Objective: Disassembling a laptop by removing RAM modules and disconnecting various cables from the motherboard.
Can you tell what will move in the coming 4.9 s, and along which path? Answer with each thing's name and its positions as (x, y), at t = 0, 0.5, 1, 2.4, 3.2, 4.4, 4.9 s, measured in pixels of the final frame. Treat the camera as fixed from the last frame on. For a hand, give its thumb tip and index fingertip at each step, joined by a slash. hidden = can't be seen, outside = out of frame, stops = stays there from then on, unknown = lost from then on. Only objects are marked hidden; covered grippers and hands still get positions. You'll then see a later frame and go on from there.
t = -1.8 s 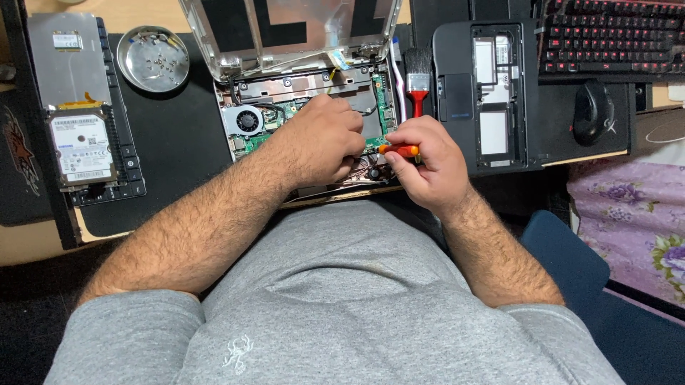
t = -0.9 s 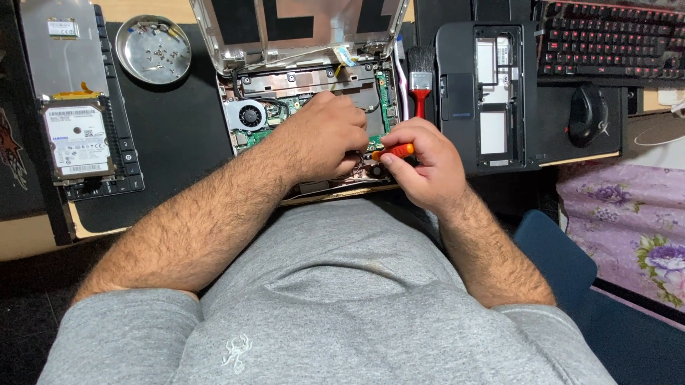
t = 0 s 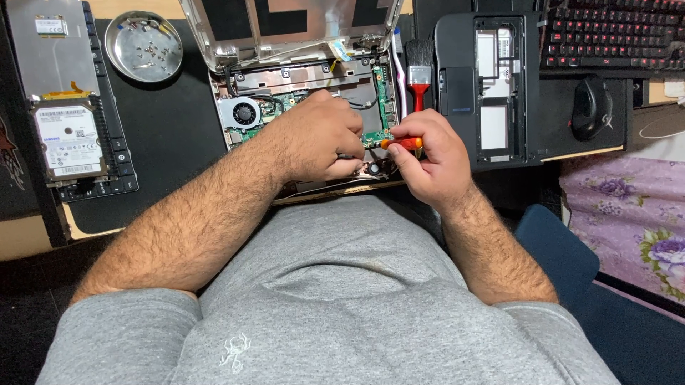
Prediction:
red and orange screwdriver: (398, 143) (382, 146) (377, 144) (386, 141) stops
left hand: (363, 163)/(356, 157) (361, 150)/(355, 133) (362, 150)/(364, 134) (368, 149)/(357, 134) stops
right hand: (391, 143)/(394, 131) (375, 145)/(372, 134) (378, 148)/(374, 132) (393, 143)/(383, 124) stops

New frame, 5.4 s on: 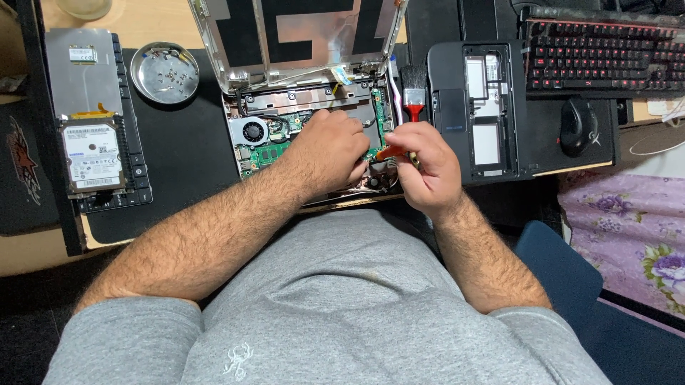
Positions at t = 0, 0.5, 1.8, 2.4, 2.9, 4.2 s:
red and orange screwdriver: (387, 153) (387, 152) (390, 154) (391, 154) (393, 154) (403, 153)
right hand: (395, 153)/(385, 137) (394, 152)/(385, 133) (389, 153)/(387, 143) (391, 154)/(393, 140) (393, 156)/(398, 140) (408, 153)/(415, 135)

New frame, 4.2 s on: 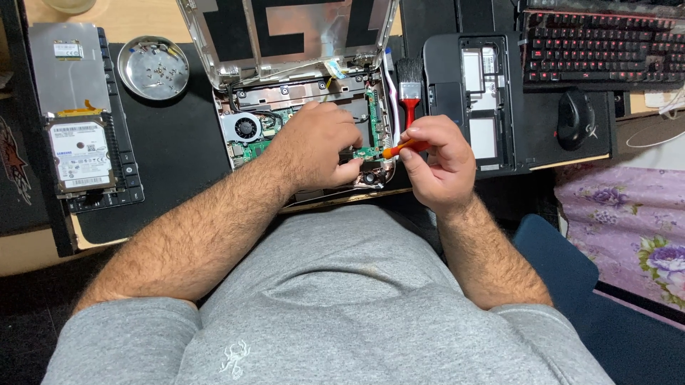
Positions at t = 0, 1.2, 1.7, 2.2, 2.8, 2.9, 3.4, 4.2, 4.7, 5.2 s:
red and orange screwdriver: (398, 149) (422, 147) hidden hidden (453, 6) (449, 3) hidden hidden hidden hidden
narrow green L-shaped circuit board: (372, 126) (372, 126) (372, 126) (372, 126) (372, 126) (372, 126) (370, 131) (372, 150) stops
left hand: (364, 161)/(354, 147) (371, 158)/(363, 154) (373, 166)/(364, 167) (374, 162)/(367, 161) (367, 154)/(353, 155) (365, 148)/(353, 148) (354, 170)/(343, 144) (353, 183)/(346, 162) stops
right hand: (404, 148)/(410, 129) (411, 148)/(410, 137) (371, 166)/(365, 162) (372, 167)/(372, 164) (439, 9)/(438, 7) (437, 6)/(437, 6) (434, 12)/(434, 13) (378, 93)/(378, 83) (382, 86)/(380, 88) (389, 86)/(388, 91)

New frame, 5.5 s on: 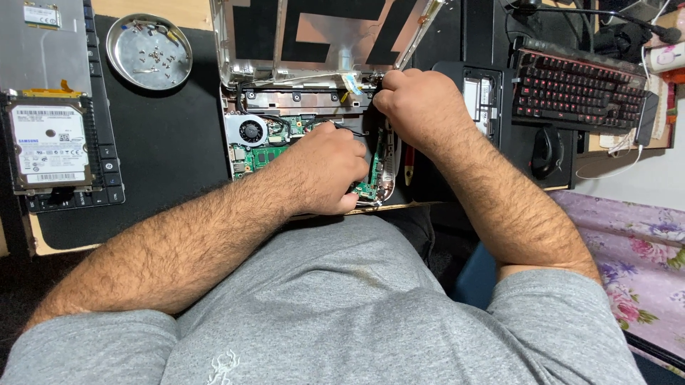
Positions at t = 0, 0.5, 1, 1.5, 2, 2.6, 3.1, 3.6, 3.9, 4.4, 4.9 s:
red and orange screwdriver: hidden hidden hidden (454, 29) hidden hidden (486, 157) (494, 160) (501, 197) (387, 166) (328, 139)
narrow green L-shaped circuit board: (375, 168) (376, 167) (377, 164) (389, 172) (397, 166) (402, 164) (477, 133) (481, 135) (479, 143) stops
left hand: (353, 199)/(347, 180) (352, 201)/(350, 180) (351, 199)/(347, 182) (360, 204)/(353, 187) (372, 200)/(365, 181) (374, 209)/(369, 186) (368, 177)/(369, 171) (367, 152)/(378, 131) (260, 146)/(261, 132) (266, 204)/(264, 168) (275, 171)/(273, 138)
right hand: (398, 108)/(395, 108) (389, 107)/(396, 107) (463, 46)/(460, 41) (454, 39)/(450, 31) (394, 186)/(399, 156) (387, 199)/(390, 185) (468, 166)/(472, 149) (474, 166)/(476, 149) (491, 196)/(492, 198) (381, 162)/(403, 157) (319, 139)/(331, 131)

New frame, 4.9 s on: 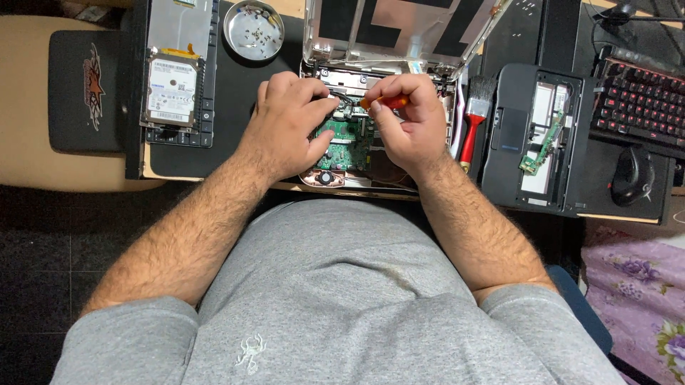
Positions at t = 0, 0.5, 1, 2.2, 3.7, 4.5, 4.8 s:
red and orange screwdriver: (382, 103) (409, 111) (407, 120) (402, 118) hidden hidden hidden
black laptop cable: (351, 102) (351, 102) (353, 100) (353, 115) (349, 123) stops
left hand: (331, 137)/(334, 105) (334, 133)/(341, 112) (316, 111)/(348, 95) (337, 121)/(335, 108) (322, 119)/(325, 116) stops
right hand: (375, 103)/(386, 94) (408, 111)/(410, 107) (405, 122)/(410, 119) (392, 126)/(404, 119) (366, 120)/(366, 115) (360, 120)/(363, 117) (359, 121)/(362, 115)

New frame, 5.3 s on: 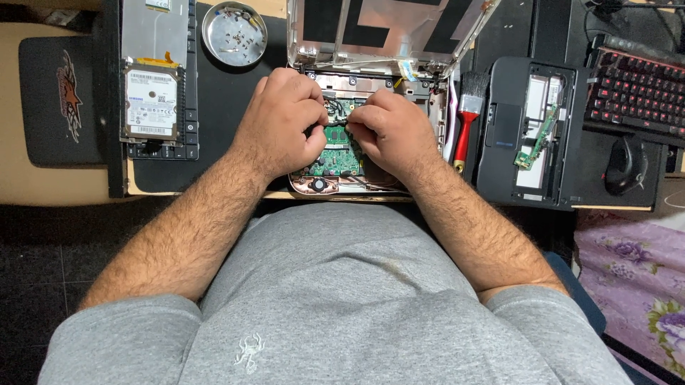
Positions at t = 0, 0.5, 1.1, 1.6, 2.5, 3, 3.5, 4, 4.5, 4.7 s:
left hand: (316, 125)/(319, 125) (319, 123)/(316, 126) (327, 133)/(325, 121) (314, 122)/(323, 113) (336, 104)/(325, 109) (323, 114)/(318, 110) (324, 114)/(321, 108) (313, 110)/(321, 106) (318, 107)/(326, 110) (318, 107)/(327, 114)
right hand: (352, 125)/(353, 121) (353, 123)/(352, 122) (350, 123)/(351, 119) (376, 106)/(382, 100) (356, 128)/(358, 117) stops

